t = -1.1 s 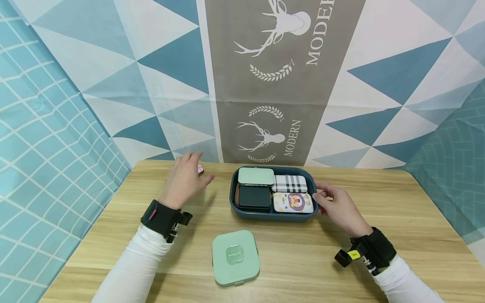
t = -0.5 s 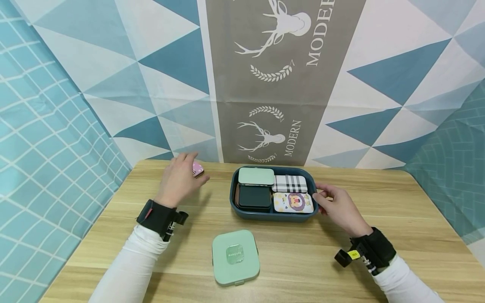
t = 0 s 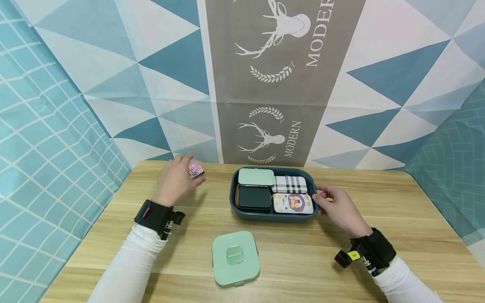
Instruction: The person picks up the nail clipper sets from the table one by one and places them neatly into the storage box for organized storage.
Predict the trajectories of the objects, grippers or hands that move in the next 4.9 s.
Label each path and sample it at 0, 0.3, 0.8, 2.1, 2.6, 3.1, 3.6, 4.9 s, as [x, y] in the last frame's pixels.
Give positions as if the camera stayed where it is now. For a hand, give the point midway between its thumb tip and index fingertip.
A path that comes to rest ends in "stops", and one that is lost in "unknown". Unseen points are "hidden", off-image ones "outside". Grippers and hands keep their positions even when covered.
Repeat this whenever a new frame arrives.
left hand: [192, 167] [189, 168] [185, 171] [182, 175] stops

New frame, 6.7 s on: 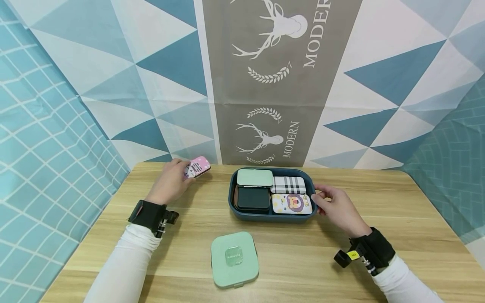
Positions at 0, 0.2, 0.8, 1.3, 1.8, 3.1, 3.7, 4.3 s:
pink cartoon nail clipper case: [197, 167] [198, 167] [203, 167] [206, 167] [209, 167] [222, 171] [230, 175] [242, 182]
left hand: [186, 171] [187, 171] [191, 172] [195, 172] [198, 172] [212, 176] [222, 179] [233, 184]

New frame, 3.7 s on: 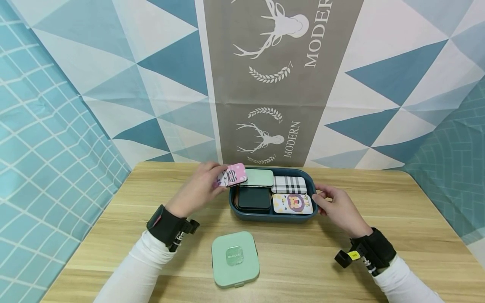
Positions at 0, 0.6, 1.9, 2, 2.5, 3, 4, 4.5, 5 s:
pink cartoon nail clipper case: [231, 175] [243, 181] [256, 191] [256, 191] [258, 194] stops
left hand: [222, 179] [234, 184] [248, 193] [249, 193] [251, 196] stops

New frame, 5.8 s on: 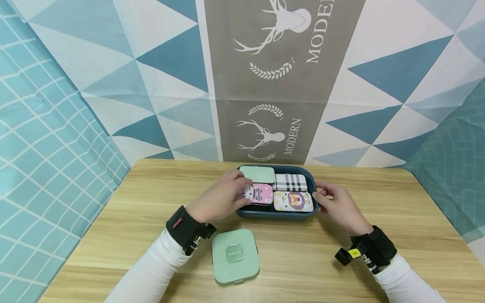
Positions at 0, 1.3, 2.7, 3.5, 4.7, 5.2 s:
left hand: [247, 193] [232, 170] [224, 203] [240, 233] [240, 262] [240, 262]

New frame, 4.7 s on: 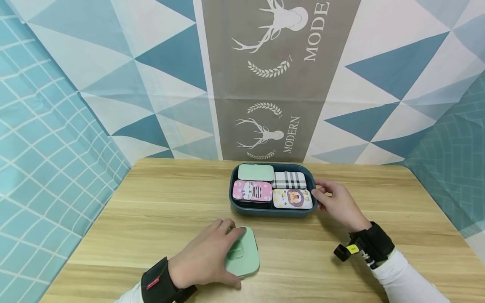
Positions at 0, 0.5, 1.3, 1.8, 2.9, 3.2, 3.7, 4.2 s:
large square mint green case: [236, 252] [237, 252] [238, 253] [239, 252] [240, 244] [241, 241] [242, 236] [244, 228]
left hand: [240, 259] [239, 259] [240, 260] [241, 258] [241, 250] [242, 248] [243, 242] [246, 234]

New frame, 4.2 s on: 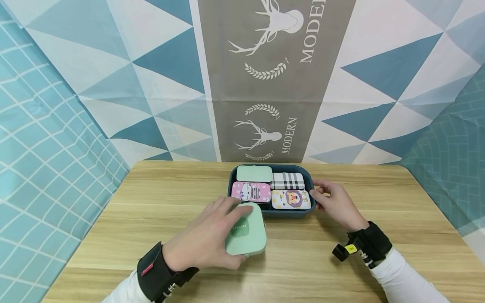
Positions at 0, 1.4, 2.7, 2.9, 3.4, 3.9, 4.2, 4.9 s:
large square mint green case: [242, 229] [249, 210] [254, 200] [254, 199] [257, 196] [258, 195] stops
left hand: [244, 235] [251, 215] [256, 204] [256, 203] [258, 202] stops

